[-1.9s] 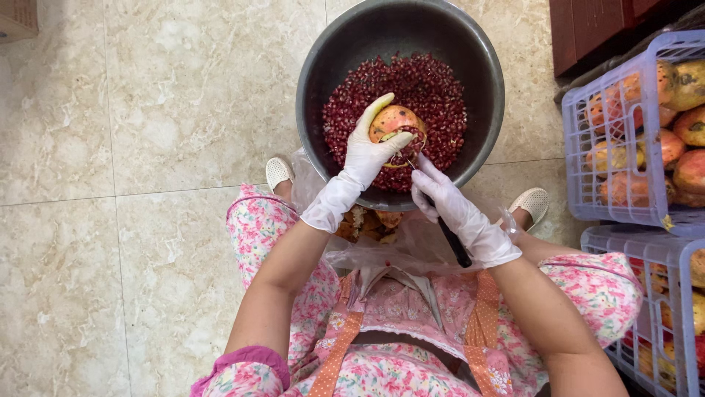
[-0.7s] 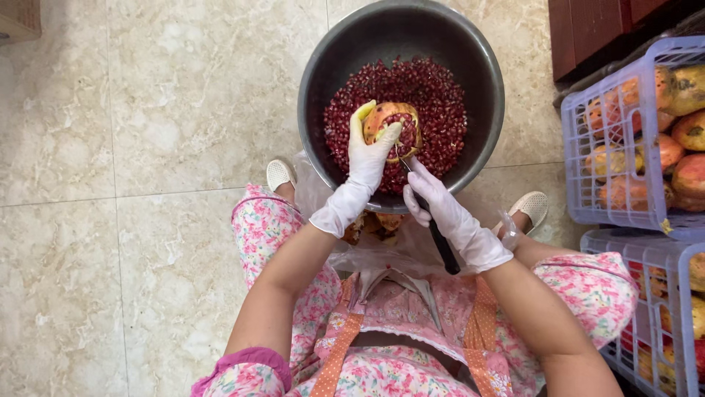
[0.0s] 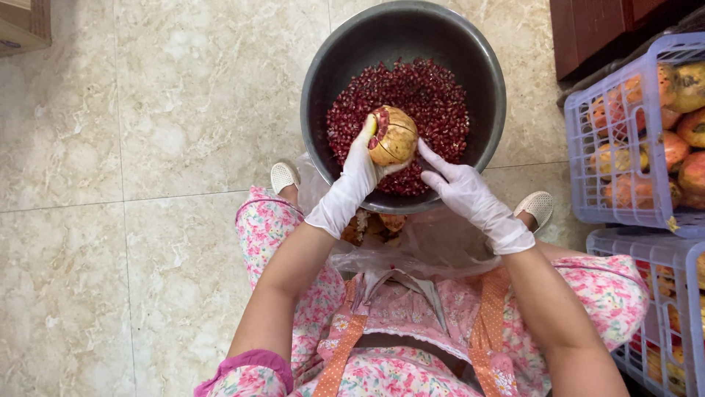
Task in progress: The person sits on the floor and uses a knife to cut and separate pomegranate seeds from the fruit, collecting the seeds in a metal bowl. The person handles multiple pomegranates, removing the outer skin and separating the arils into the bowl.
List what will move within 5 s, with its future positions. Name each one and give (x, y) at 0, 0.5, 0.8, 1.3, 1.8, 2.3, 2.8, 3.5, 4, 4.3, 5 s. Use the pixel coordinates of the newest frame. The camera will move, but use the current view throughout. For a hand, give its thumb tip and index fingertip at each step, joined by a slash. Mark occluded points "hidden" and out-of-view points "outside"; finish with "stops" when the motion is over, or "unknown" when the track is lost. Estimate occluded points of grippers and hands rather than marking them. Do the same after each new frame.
left hand: (367, 115)/(390, 117) (390, 132)/(378, 106) (398, 133)/(381, 107) (395, 128)/(389, 108) (370, 120)/(387, 119) (386, 125)/(381, 110) (397, 132)/(386, 114) (377, 120)/(377, 114) (411, 142)/(384, 108) (388, 126)/(385, 116) (393, 123)/(394, 121)
right hand: (422, 177)/(426, 135) (422, 170)/(411, 148) (422, 169)/(415, 150) (418, 174)/(420, 142) (426, 175)/(432, 144) (415, 175)/(406, 152) (409, 178)/(420, 144) (414, 180)/(425, 143) (414, 174)/(417, 162) (409, 180)/(416, 150) (432, 146)/(442, 129)

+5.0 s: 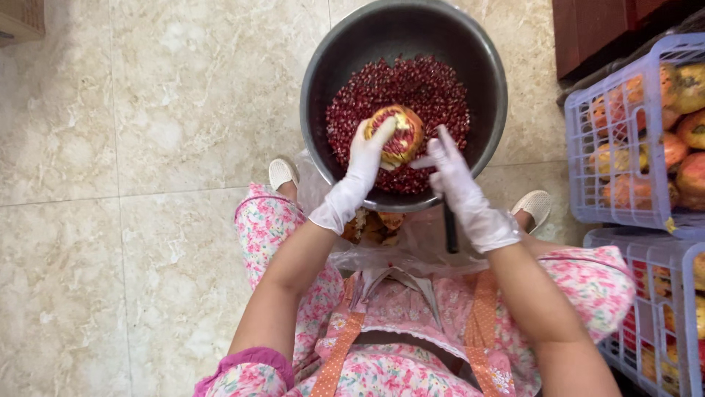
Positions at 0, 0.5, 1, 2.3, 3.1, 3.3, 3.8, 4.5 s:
pomegranate: (395, 136) (401, 149) (405, 148) (393, 134) (385, 133) (387, 137) (400, 129) (396, 131)
black-handled knife: (449, 215) (424, 214) (430, 212) (469, 140) (454, 119) (410, 166) (414, 154) (420, 136)
left hand: (392, 125)/(392, 122) (394, 134)/(395, 132) (381, 128)/(396, 131) (400, 132)/(387, 116) (370, 118)/(390, 125) (375, 116)/(398, 112) (378, 110)/(405, 110) (379, 119)/(399, 111)
right hand: (430, 147)/(440, 131) (415, 134)/(416, 140) (429, 132)/(422, 142) (494, 113)/(473, 109) (440, 178)/(465, 140) (410, 179)/(409, 170) (419, 174)/(418, 173) (419, 180)/(420, 175)

